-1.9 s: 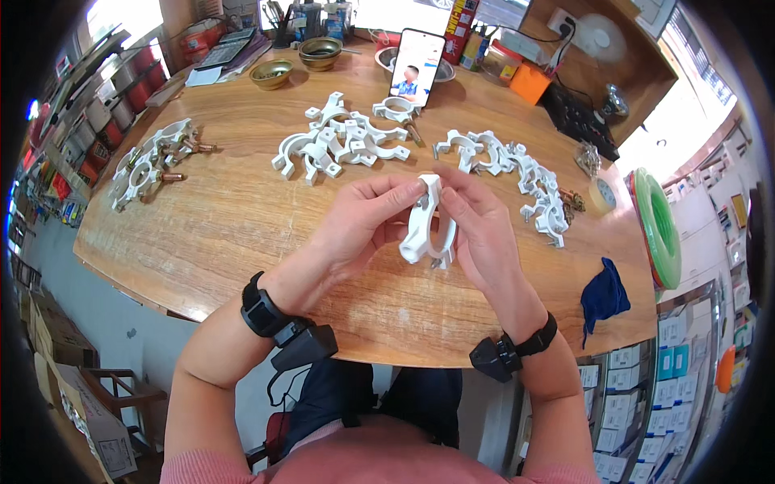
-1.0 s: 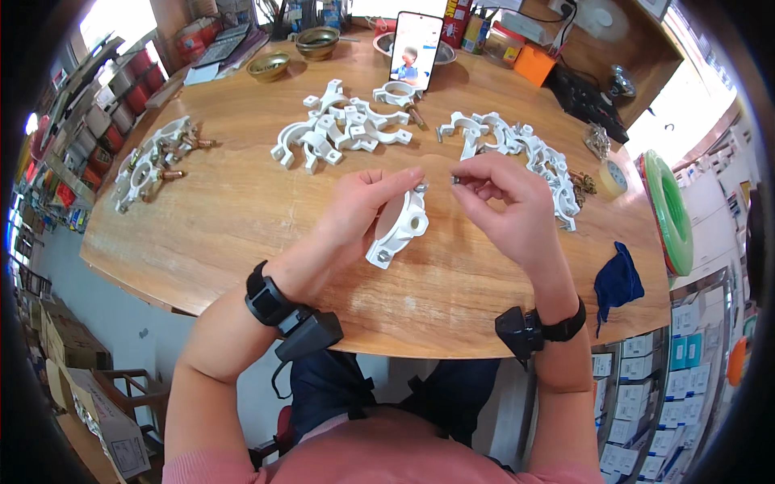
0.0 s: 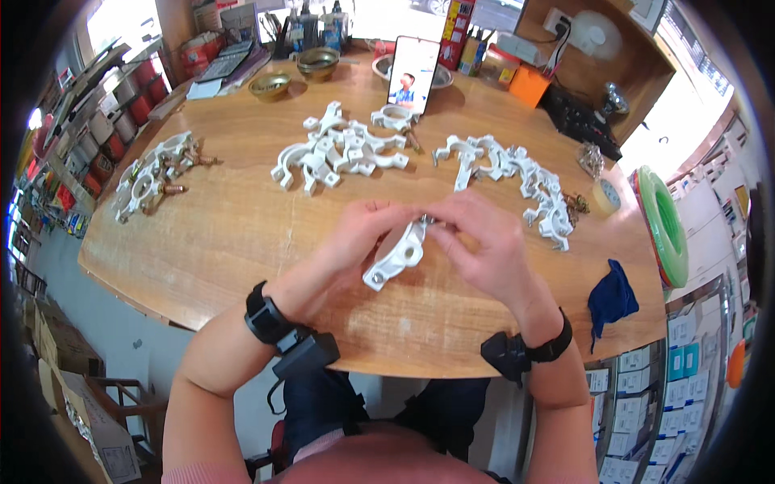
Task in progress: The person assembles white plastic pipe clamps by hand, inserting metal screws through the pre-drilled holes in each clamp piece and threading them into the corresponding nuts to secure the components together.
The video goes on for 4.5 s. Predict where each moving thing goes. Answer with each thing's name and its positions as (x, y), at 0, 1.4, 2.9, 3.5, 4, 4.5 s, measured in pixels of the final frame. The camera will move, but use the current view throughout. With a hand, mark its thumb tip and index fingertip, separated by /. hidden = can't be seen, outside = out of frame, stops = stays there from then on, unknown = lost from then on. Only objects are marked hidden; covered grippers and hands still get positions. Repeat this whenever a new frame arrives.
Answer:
white plastic pipe clamp: (397, 252) (389, 230) (402, 236) (398, 222) (400, 208) (399, 207)
small silver nut: (429, 219) (416, 196) (432, 198) (425, 191) stops
left hand: (412, 206)/(420, 223) (401, 185)/(403, 201) (419, 190)/(424, 203) (416, 197)/(418, 194) (421, 203)/(411, 179) (422, 205)/(408, 177)
right hand: (430, 230)/(435, 214) (444, 220)/(432, 189) (436, 212)/(435, 192) (446, 213)/(437, 187) stops

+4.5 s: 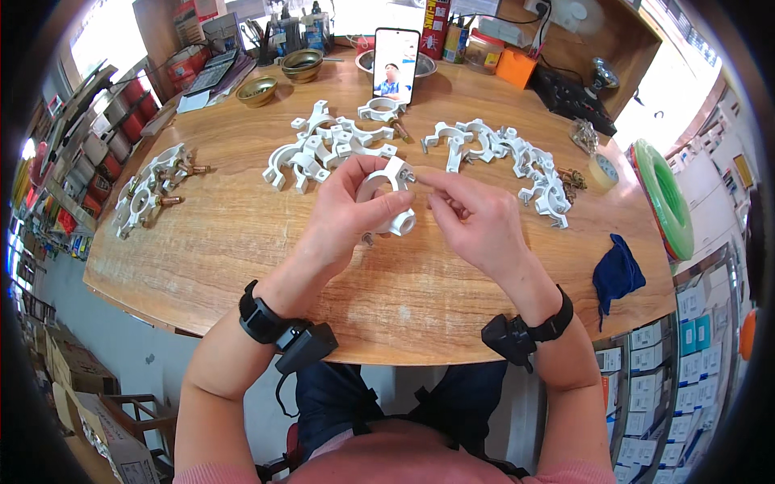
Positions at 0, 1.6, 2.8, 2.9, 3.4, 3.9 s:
left hand: (409, 193)/(395, 167) (410, 194)/(394, 168) (410, 228)/(390, 175) (410, 227)/(390, 176) (418, 219)/(396, 176) (422, 221)/(401, 175)
right hand: (438, 199)/(424, 173) (435, 196)/(422, 175) (417, 190)/(416, 192) (415, 196)/(414, 196) (422, 194)/(413, 192) (425, 187)/(419, 190)

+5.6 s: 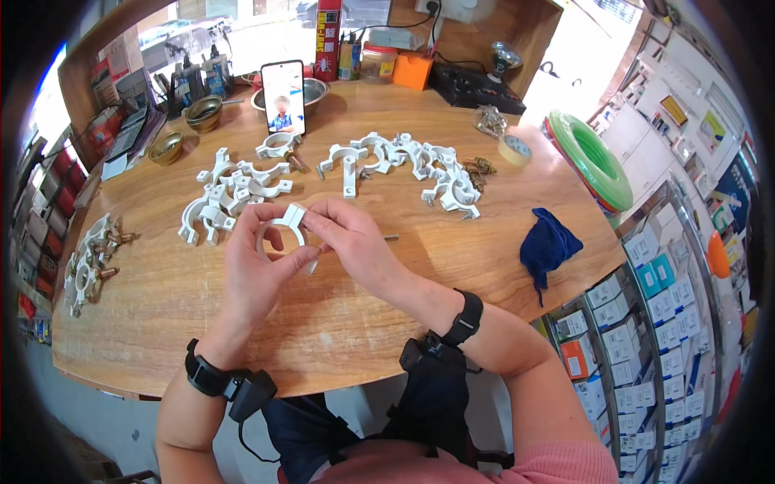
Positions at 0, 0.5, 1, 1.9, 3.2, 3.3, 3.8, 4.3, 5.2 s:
white plastic pipe clamp: (285, 237) (283, 236) (281, 237) (284, 235) (259, 231) (250, 227) (245, 241) (267, 268) (296, 307)
left hand: (316, 253)/(288, 216) (316, 254)/(286, 214) (315, 252)/(283, 214) (316, 251)/(287, 215) (242, 190)/(267, 198) (237, 191)/(256, 196) (238, 199)/(255, 214) (257, 205)/(263, 223) (304, 232)/(329, 231)
right hand: (307, 221)/(305, 222) (306, 219)/(304, 217) (304, 220)/(303, 222) (307, 218)/(306, 220) (385, 224)/(386, 222) (378, 219)/(381, 218) (479, 133)/(479, 130) (486, 146)/(484, 145) (383, 182)/(365, 161)

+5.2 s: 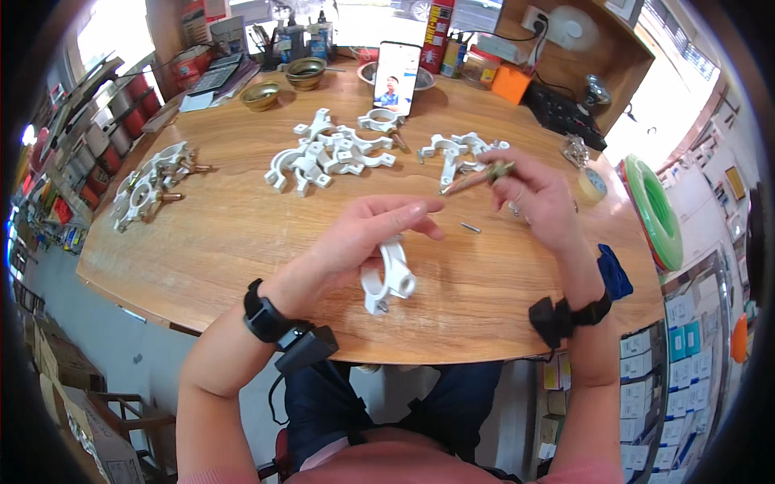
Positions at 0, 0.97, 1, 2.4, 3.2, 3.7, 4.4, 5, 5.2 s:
white plastic pipe clamp: (386, 273) (392, 273) (392, 273) (402, 267) (404, 214) (370, 189) (371, 199) (361, 197) (358, 197)
brass expansion bolt: (477, 178) (449, 197) (447, 197) (440, 187) (438, 222) (442, 197) (443, 196) (432, 194) (428, 195)
left hand: (419, 204)/(434, 210) (416, 204)/(435, 215) (418, 204)/(436, 215) (408, 185)/(431, 212) (395, 180)/(416, 172) (372, 163)/(385, 164) (378, 179)/(399, 176) (372, 177)/(393, 177) (369, 177)/(386, 175)
right hand: (495, 180)/(482, 156) (460, 202)/(460, 182) (460, 204)/(460, 183) (440, 197)/(428, 182) (405, 237)/(408, 229) (433, 214)/(435, 190) (440, 204)/(441, 192) (442, 195)/(441, 183) (451, 190)/(446, 192)

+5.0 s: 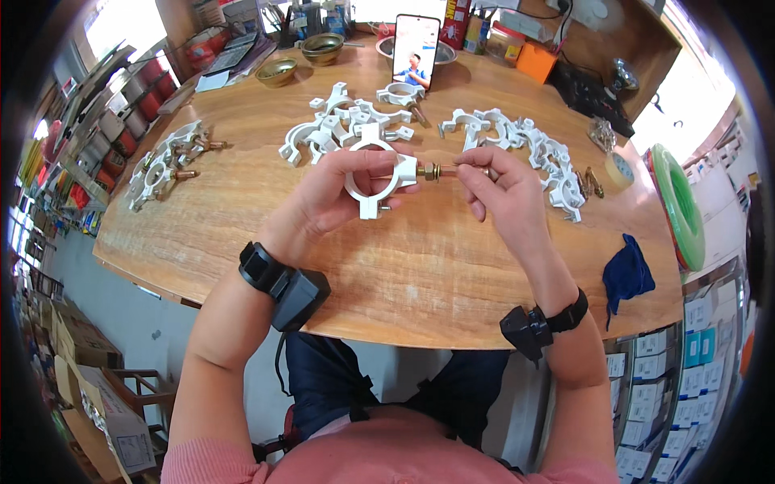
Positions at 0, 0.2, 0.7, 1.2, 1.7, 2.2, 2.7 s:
right hand: (461, 173)/(461, 161) (470, 167)/(465, 170) (471, 169)/(471, 173) (479, 154)/(471, 168) (471, 169)/(470, 172) (476, 162)/(472, 167) (468, 165)/(467, 167)

